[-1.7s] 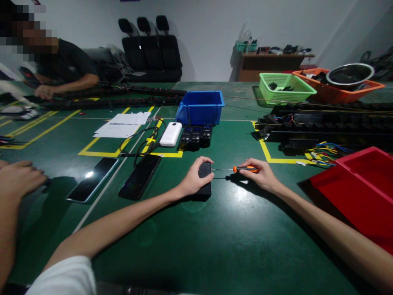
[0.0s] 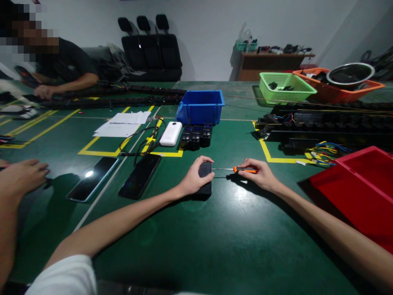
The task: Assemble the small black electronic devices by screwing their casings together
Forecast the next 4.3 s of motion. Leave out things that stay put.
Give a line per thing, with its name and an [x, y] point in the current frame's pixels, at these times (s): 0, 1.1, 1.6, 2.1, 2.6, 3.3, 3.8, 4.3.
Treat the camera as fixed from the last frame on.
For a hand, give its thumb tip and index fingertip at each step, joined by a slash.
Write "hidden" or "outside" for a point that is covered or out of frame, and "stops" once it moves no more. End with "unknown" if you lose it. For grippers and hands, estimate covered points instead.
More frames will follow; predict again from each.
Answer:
right hand: [240, 174]/[240, 171] [242, 168]/[240, 169] [241, 172]/[241, 168] [240, 169]/[238, 172] [240, 173]/[237, 170] [245, 166]/[240, 165] [242, 170]/[239, 171] [240, 172]/[238, 168]

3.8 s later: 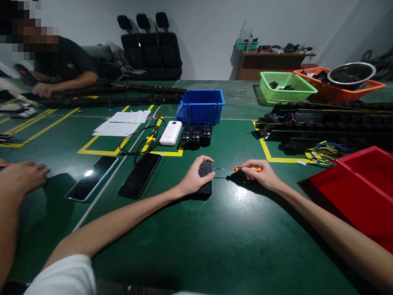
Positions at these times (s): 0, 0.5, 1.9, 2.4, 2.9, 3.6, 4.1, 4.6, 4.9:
right hand: [242, 170]/[240, 171] [241, 172]/[238, 168] [240, 173]/[238, 169] [248, 161]/[241, 165] [243, 166]/[242, 170] [242, 170]/[240, 166] [241, 173]/[241, 169] [241, 167]/[241, 173] [240, 169]/[239, 170]

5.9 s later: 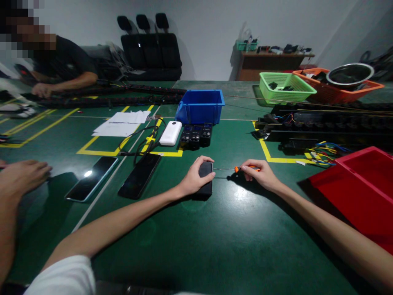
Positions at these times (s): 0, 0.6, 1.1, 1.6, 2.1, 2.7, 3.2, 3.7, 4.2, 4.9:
small black electronic device: [205, 175] [205, 175] [205, 174] [207, 176] [216, 174] [216, 173] [205, 160] [200, 159] [208, 156] [206, 161]
left hand: [215, 173]/[214, 163] [214, 173]/[214, 163] [214, 174]/[213, 162] [206, 171]/[212, 164] [215, 185]/[217, 159] [218, 189]/[215, 158] [197, 152]/[216, 164] [196, 152]/[211, 155] [202, 155]/[213, 158] [215, 171]/[218, 166]
right hand: [242, 168]/[241, 172] [241, 173]/[241, 169] [240, 172]/[239, 168] [242, 168]/[241, 165] [244, 164]/[243, 163] [243, 165]/[242, 164] stops

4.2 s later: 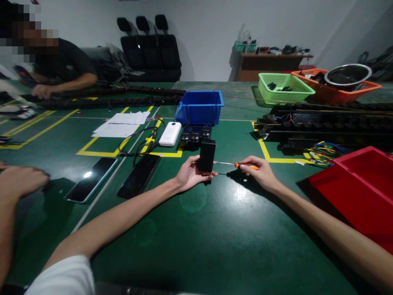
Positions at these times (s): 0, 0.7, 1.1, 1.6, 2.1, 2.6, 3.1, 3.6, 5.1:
small black electronic device: [207, 157] [205, 162] [205, 166] [205, 167] [205, 167] [206, 167] [206, 167] [206, 167] [204, 171]
left hand: [201, 156]/[212, 158] [214, 171]/[217, 166] [216, 174]/[214, 168] [217, 175]/[215, 168] [217, 175]/[215, 169] [218, 174]/[210, 165] [217, 174]/[211, 165] [217, 174]/[212, 167] [214, 175]/[208, 155]

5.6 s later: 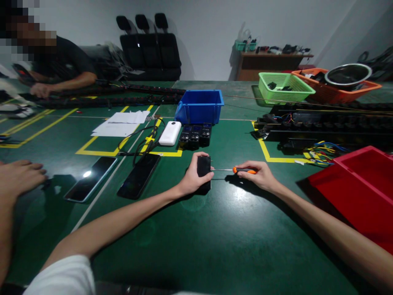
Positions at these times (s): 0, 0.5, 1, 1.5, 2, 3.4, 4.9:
right hand: [239, 176]/[236, 170] [243, 166]/[242, 171] [240, 173]/[240, 169] [244, 164]/[242, 169] [241, 171]/[242, 168] [242, 165]/[237, 165] [241, 170]/[242, 161]

